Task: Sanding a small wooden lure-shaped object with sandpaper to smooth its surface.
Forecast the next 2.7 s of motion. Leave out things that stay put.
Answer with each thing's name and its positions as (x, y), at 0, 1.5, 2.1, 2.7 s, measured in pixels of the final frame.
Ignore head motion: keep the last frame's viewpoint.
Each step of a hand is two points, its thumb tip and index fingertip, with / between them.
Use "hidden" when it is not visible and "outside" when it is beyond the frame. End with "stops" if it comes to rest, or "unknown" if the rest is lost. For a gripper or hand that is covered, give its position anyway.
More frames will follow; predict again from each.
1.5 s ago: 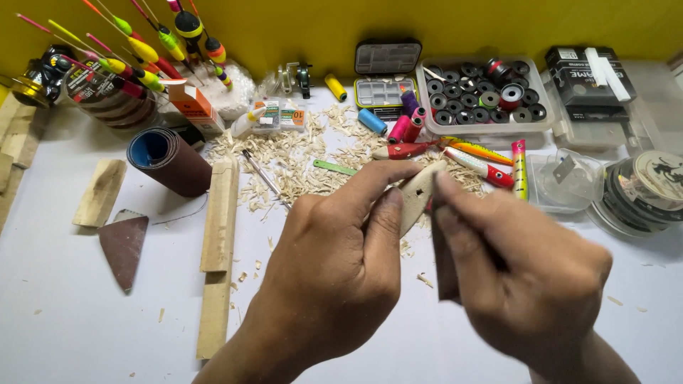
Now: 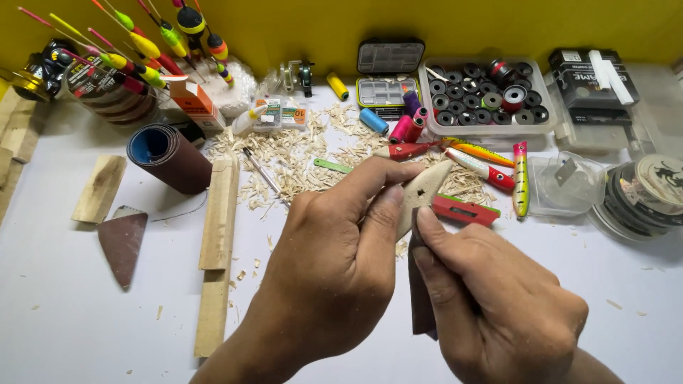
folded dark sandpaper piece: (420, 283) (421, 294) (436, 252) (427, 267)
right hand: (426, 240)/(418, 219) (427, 254)/(423, 228) (447, 208)/(428, 191) (443, 228)/(427, 200)

